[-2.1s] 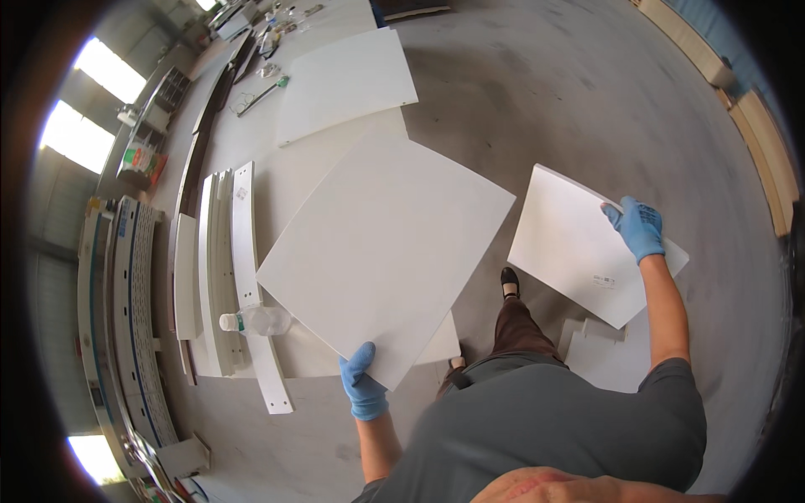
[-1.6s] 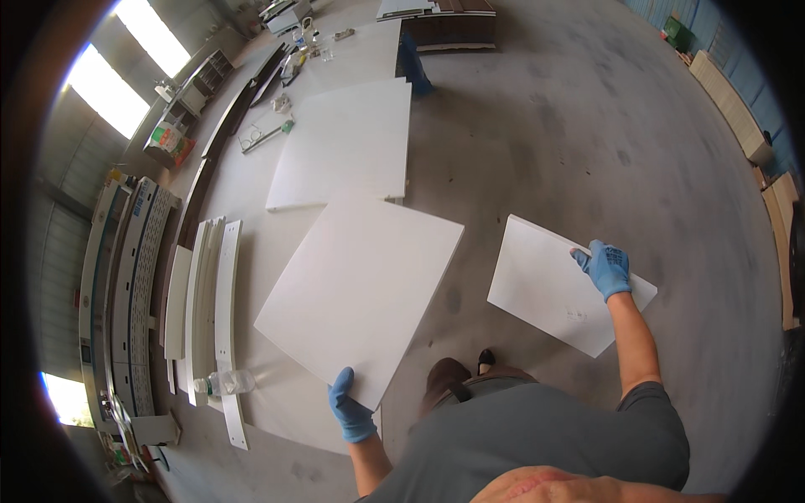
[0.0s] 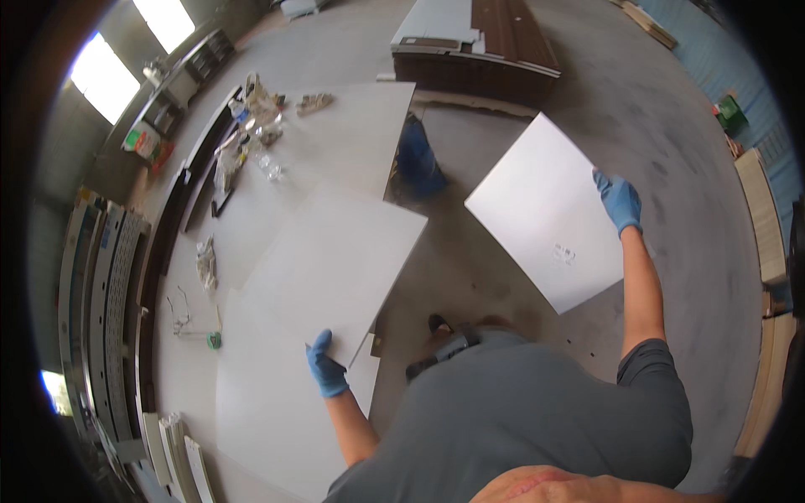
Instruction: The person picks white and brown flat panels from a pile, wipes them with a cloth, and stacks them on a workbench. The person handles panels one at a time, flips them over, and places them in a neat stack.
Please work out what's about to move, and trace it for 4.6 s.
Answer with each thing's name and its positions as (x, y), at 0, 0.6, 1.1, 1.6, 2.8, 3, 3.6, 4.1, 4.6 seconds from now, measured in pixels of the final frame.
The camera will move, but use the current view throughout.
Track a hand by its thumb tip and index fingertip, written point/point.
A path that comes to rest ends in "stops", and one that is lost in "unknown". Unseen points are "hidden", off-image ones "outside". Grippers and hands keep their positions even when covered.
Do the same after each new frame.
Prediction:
white panel with drilled holes: (330, 267) (334, 257) (351, 269) (358, 268) (341, 235) stops
plain white panel with label: (548, 211) (437, 125) (394, 132) (383, 136) (374, 124) stops
beige wiping cloth: (314, 103) (314, 103) (314, 103) (314, 103) (334, 144) (350, 88) (364, 115) (386, 121) (363, 89)
left hand: (327, 339)/(320, 322) (343, 303)/(336, 299) (355, 303)/(353, 309) (360, 304)/(363, 320) (409, 160)/(376, 162) unknown
right hand: (596, 175)/(611, 196) (464, 77)/(476, 95) (421, 133)/(426, 128) (414, 137)/(425, 147) (347, 144)/(337, 145) (348, 93)/(346, 85) (372, 119)/(365, 116) (396, 127)/(387, 122) (369, 91)/(363, 88)

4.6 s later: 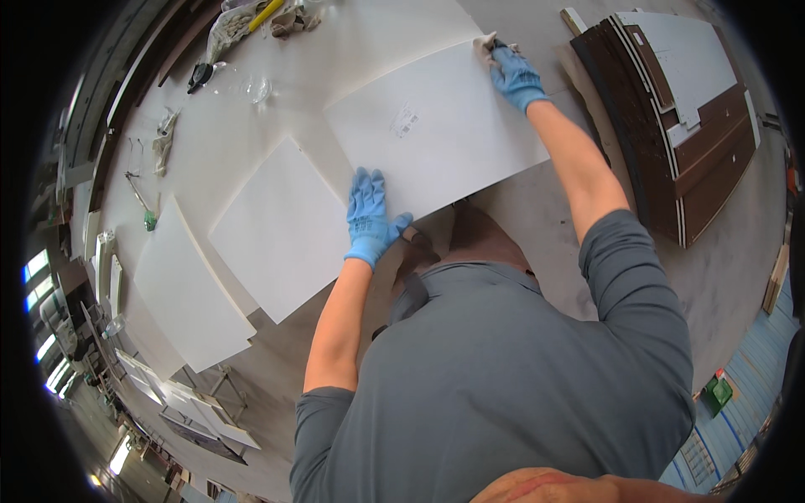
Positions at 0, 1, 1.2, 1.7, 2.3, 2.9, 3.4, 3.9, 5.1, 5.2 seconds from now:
plain white panel with label: (434, 130) (435, 134) (436, 134) (435, 131) (434, 127) (434, 124) (438, 132) (435, 133) (413, 77) (413, 79)
beige wiping cloth: (491, 48) (476, 32) (440, 83) (444, 42) (384, 207) (366, 187) (500, 156) (526, 108) (510, 1) (508, 5)
right hand: (492, 63)/(492, 46) (477, 52)/(478, 31) (449, 102)/(436, 84) (441, 61)/(434, 46) (406, 238)/(386, 232) (387, 201)/(368, 195) (516, 171)/(506, 165) (550, 130)/(544, 106) (519, 32)/(522, 28) (518, 33)/(521, 29)

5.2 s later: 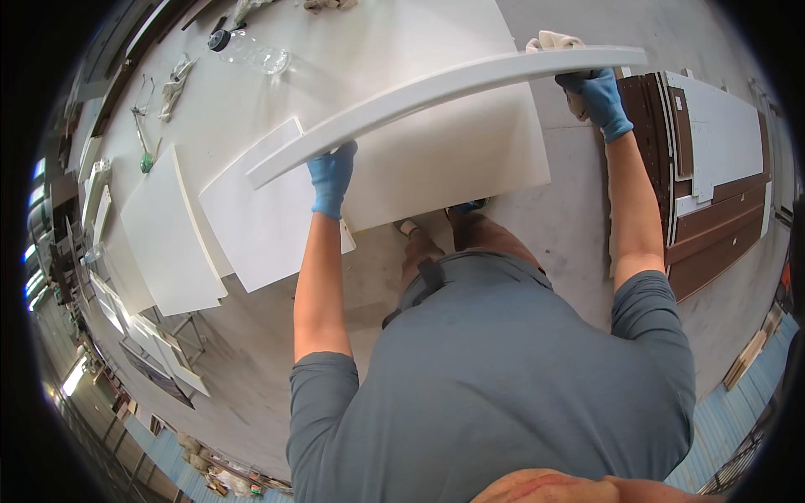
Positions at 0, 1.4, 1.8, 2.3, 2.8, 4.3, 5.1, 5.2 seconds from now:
plain white panel with label: (434, 91) (415, 54) (414, 62) (472, 142) (438, 151) (456, 146) (448, 147) (444, 148)
beige wiping cloth: (556, 43) (383, 230) (378, 213) (621, 150) (533, 97) (368, 116) (362, 149) (382, 194)
left hand: (352, 139)/(346, 129) (319, 59)/(317, 42) (319, 67)/(323, 51) (401, 220)/(404, 192) (395, 225)/(407, 207) (412, 218)/(417, 217) (383, 217)/(421, 212) (364, 220)/(411, 204)
right hand: (556, 74)/(561, 71) (397, 214)/(372, 208) (393, 212)/(378, 199) (620, 150)/(615, 143) (536, 111)/(542, 94) (378, 139)/(365, 117) (378, 179)/(360, 155) (399, 219)/(375, 202)

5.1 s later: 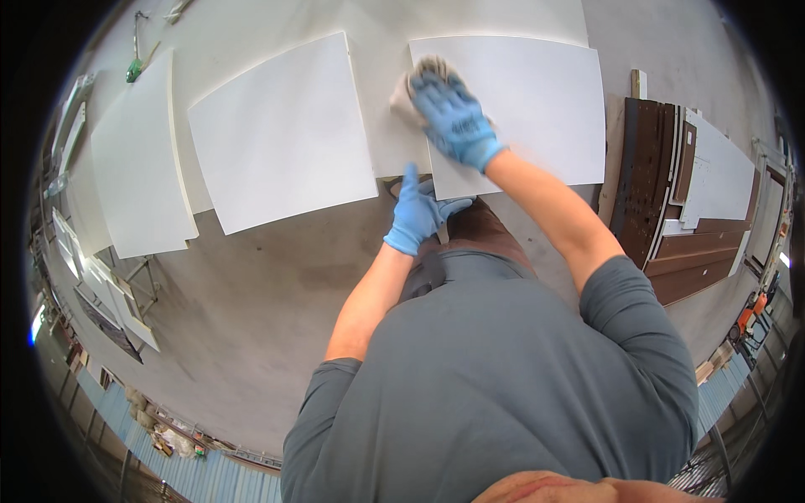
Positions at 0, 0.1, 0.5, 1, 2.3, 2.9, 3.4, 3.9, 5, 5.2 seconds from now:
beige wiping cloth: (419, 86) (428, 140) (456, 180) (436, 185) (579, 54) (602, 55) (318, 48) (224, 220) (229, 84) (306, 39)
left hand: (414, 167)/(452, 171) (392, 166)/(443, 161) (383, 172)/(452, 172) (404, 165)/(445, 173) (425, 181)/(430, 184) (406, 190)/(416, 185) (293, 200)/(297, 193) (291, 200)/(299, 191) (298, 196)/(302, 192) (300, 197)/(302, 192)
right hand: (425, 123)/(416, 91) (439, 173)/(420, 147) (480, 206)/(462, 196) (464, 210)/(444, 199) (554, 76)/(567, 53) (595, 61)/(600, 53) (323, 62)/(322, 40) (232, 231)/(223, 225) (240, 95)/(219, 84) (309, 61)/(300, 38)

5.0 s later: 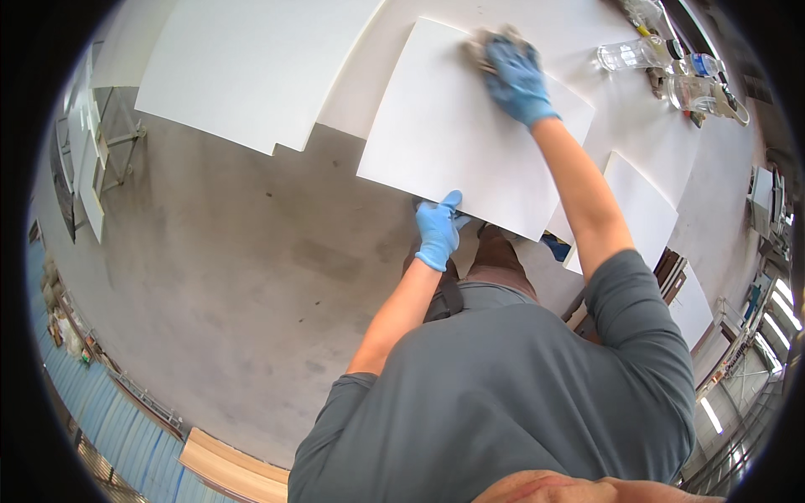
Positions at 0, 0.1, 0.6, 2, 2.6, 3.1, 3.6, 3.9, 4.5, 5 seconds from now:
white panel with drilled holes: (468, 132) (465, 128) (480, 127) (491, 135) (635, 165) (687, 241) (663, 242) (647, 240) (640, 235) (639, 231)
beige wiping cloth: (493, 48) (568, 84) (507, 197) (563, 227) (639, 230) (692, 281) (677, 294) (669, 309) (663, 273) (655, 251)
left hand: (457, 192)/(455, 188) (454, 193)/(453, 188) (453, 192)/(452, 192) (431, 173)/(436, 168) (565, 176)/(549, 163) (626, 272)/(644, 238) (597, 275)/(617, 245) (564, 192)/(550, 153) (577, 170)/(565, 187) (580, 179)/(564, 200)
right hand: (488, 65)/(486, 37) (554, 99)/(563, 77) (512, 224)/(505, 201) (573, 249)/(573, 223) (657, 237)/(651, 214) (706, 276)/(710, 248) (665, 276)/(689, 252) (671, 286)/(676, 275) (666, 261)/(663, 256) (662, 248)/(661, 245)

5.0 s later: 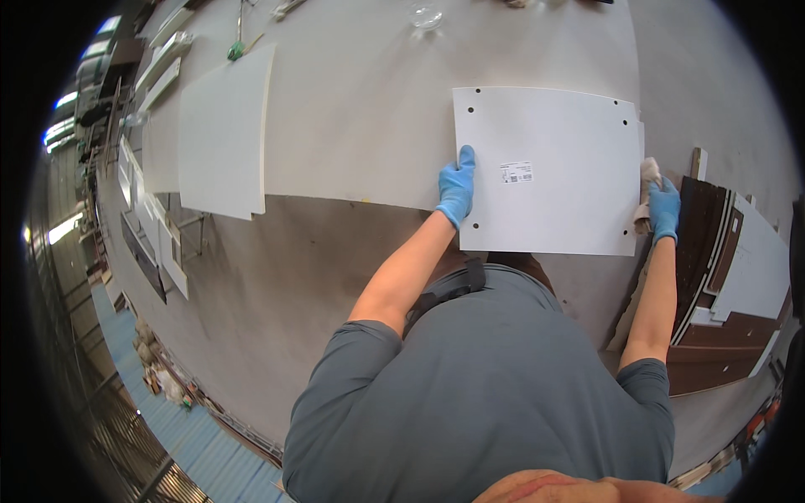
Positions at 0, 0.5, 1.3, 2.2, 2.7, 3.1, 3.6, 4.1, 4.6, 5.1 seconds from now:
white panel with drilled holes: (548, 170) (508, 150) (508, 150) (535, 161) (534, 164) (540, 163) (546, 163) (546, 169) (528, 158) (541, 154)
beige wiping cloth: (648, 189) (533, 77) (337, 54) (465, 147) (468, 172) (488, 204) (510, 219) (531, 118) (594, 77) (625, 79)
left hand: (467, 147)/(472, 174) (434, 181)/(435, 189) (376, 248)/(383, 243) (488, 227)/(492, 228) (482, 236)/(487, 228) (462, 214)/(485, 216) (482, 223)/(482, 218) (484, 228)/(480, 222) stops
right hand: (654, 181)/(657, 178) (541, 61)/(547, 55) (334, 69)/(339, 63) (463, 178)/(450, 159) (464, 209)/(455, 191) (489, 240)/(480, 222) (514, 243)/(515, 224) (518, 146)/(518, 125) (571, 84)/(577, 66) (607, 89)/(613, 76)

